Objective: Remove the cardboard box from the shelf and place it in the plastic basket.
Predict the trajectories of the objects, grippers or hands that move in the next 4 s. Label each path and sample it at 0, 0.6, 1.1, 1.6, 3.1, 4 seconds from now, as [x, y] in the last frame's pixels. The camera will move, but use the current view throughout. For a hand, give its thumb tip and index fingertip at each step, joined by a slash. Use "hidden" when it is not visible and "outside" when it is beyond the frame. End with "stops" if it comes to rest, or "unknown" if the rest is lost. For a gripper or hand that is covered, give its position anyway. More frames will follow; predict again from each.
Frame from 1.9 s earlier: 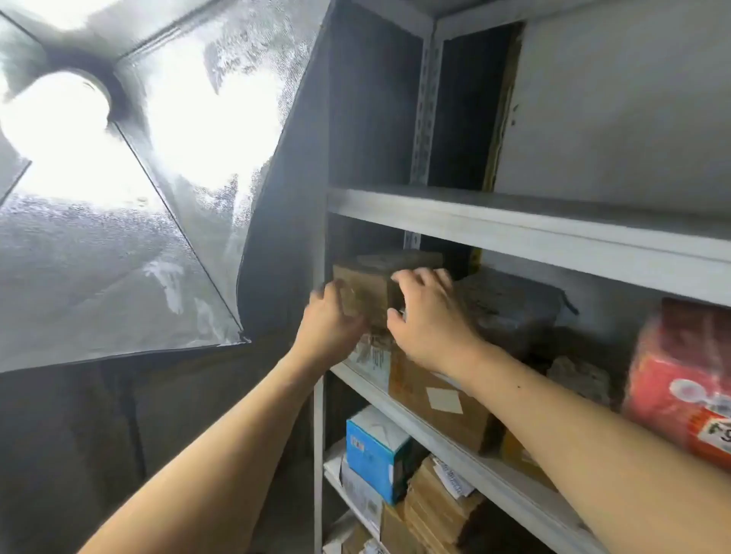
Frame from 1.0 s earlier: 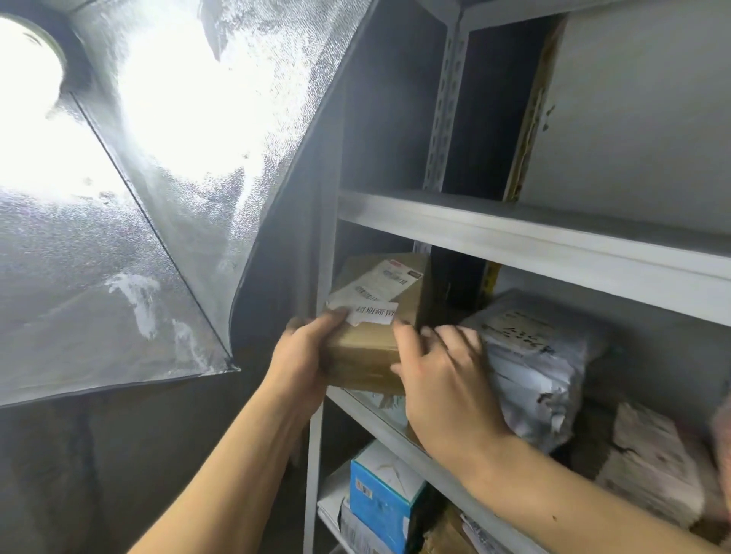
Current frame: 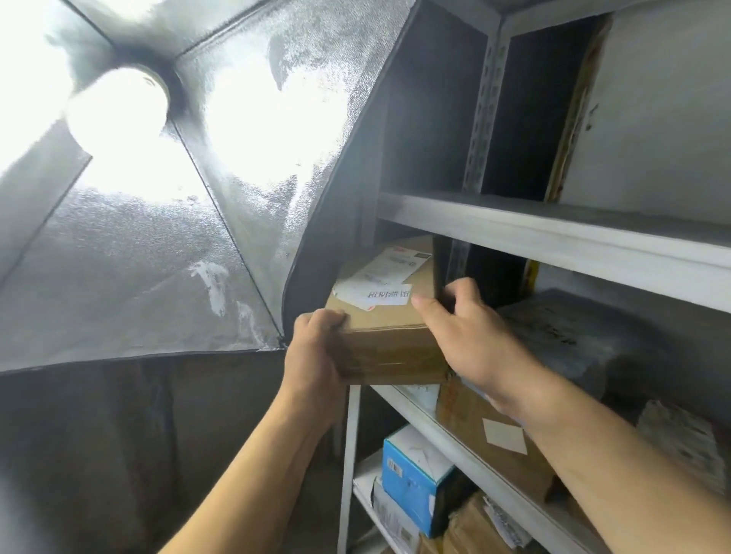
small cardboard box with white labels: [388, 311] outside hidden hidden hidden hidden
left hand: [341, 312]/[340, 317] outside unknown
right hand: [418, 287]/[433, 290] outside unknown

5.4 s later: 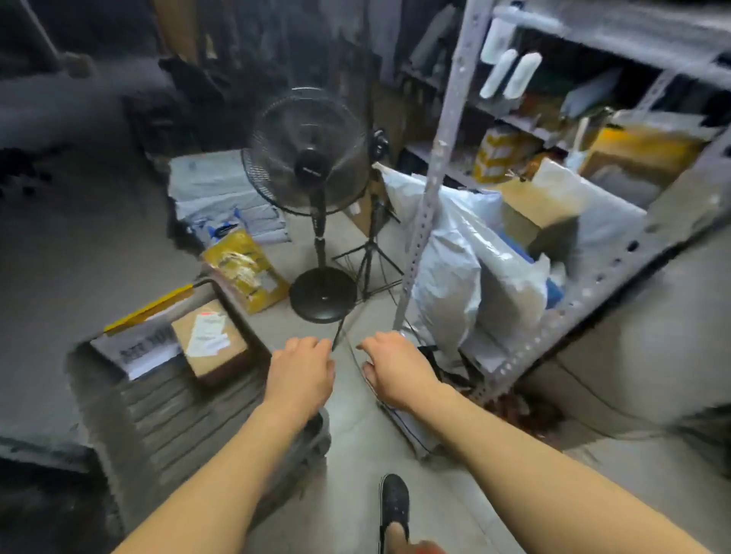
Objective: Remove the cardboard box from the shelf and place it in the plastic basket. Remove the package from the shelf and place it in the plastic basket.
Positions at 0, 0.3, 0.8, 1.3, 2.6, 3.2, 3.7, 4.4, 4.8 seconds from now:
left hand: [331, 356]/[327, 344] [515, 432]/[513, 417] outside unknown
right hand: [366, 360]/[363, 347] [551, 441]/[547, 425] outside unknown

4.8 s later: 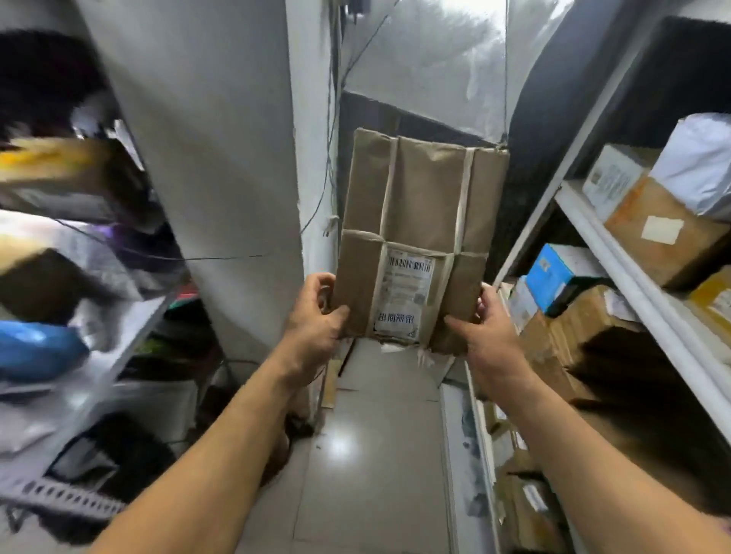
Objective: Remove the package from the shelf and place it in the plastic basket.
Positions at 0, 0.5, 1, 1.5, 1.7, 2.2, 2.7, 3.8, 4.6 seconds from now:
flat brown parcel tied with string: [417, 242] [140, 480] hidden hidden hidden hidden outside outside outside
left hand: [348, 307]/[346, 284] outside unknown
right hand: [445, 312]/[456, 281] [259, 491]/[237, 436] outside outside outside outside outside outside outside

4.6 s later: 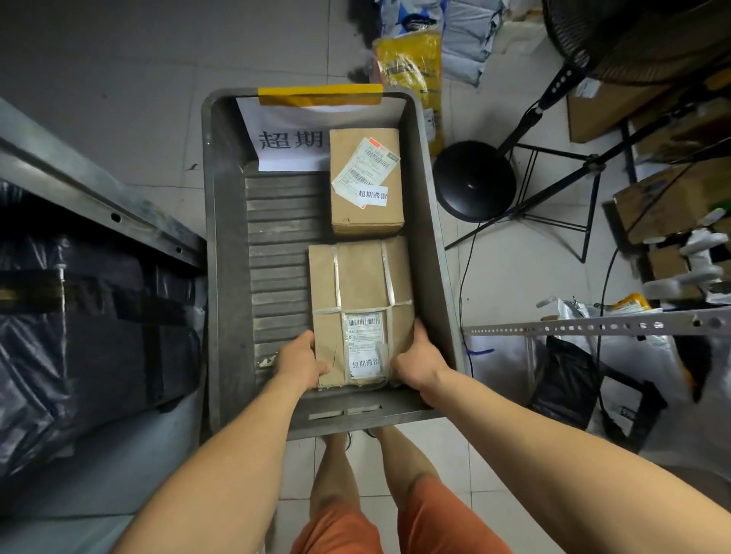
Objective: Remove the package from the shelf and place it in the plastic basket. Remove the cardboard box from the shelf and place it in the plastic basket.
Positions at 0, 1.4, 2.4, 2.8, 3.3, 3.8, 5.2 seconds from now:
flat brown parcel tied with string: [361, 311] [465, 480] hidden hidden hidden hidden hidden
left hand: [328, 371]/[322, 351] outside unknown
right hand: [391, 359]/[407, 317] outside unknown

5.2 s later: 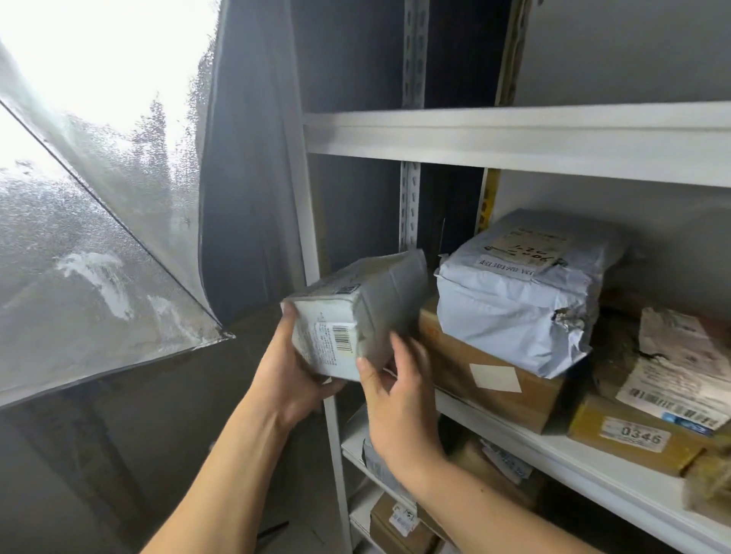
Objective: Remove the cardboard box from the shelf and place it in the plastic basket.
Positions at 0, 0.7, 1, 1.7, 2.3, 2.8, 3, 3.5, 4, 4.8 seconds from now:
white printed carton: [356, 311] [381, 293] stops
gray plastic mailer package: [523, 291] [523, 291] [523, 291] [507, 284] [474, 299] outside outside hidden hidden hidden
left hand: [296, 303]/[334, 314] [373, 299]/[350, 298] [454, 234]/[454, 251] [441, 310]/[441, 292] [428, 351]/[441, 313] outside unknown
right hand: [361, 358]/[390, 325] [452, 397]/[451, 378] [558, 348]/[586, 372] [539, 328]/[562, 317] [535, 349]/[554, 296] outside/[524, 549] outside unknown

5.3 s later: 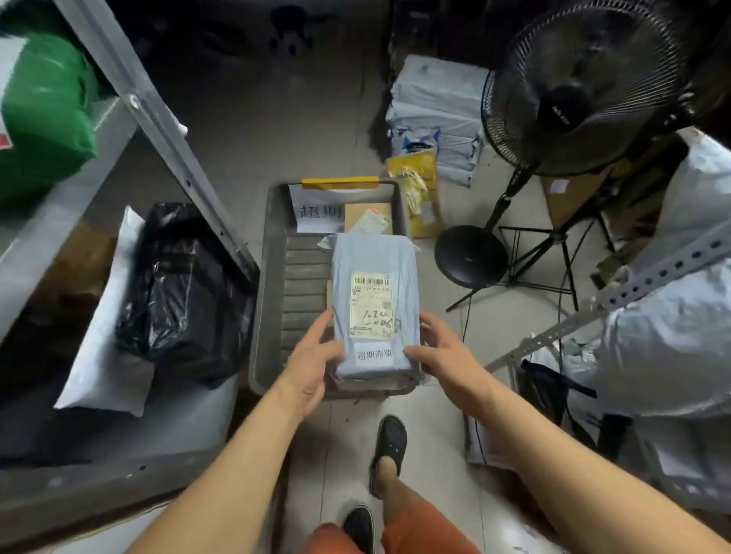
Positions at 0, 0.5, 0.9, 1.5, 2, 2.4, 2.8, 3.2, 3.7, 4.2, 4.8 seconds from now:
left hand: [346, 361]/[346, 310] [356, 358]/[354, 314] [356, 360]/[358, 318] [361, 319]/[360, 312] [471, 314]/[471, 304] outside outside unknown
right hand: [411, 356]/[405, 318] [403, 337]/[402, 317] [398, 357]/[403, 326] [400, 327]/[394, 313] [504, 341]/[500, 321] outside outside unknown

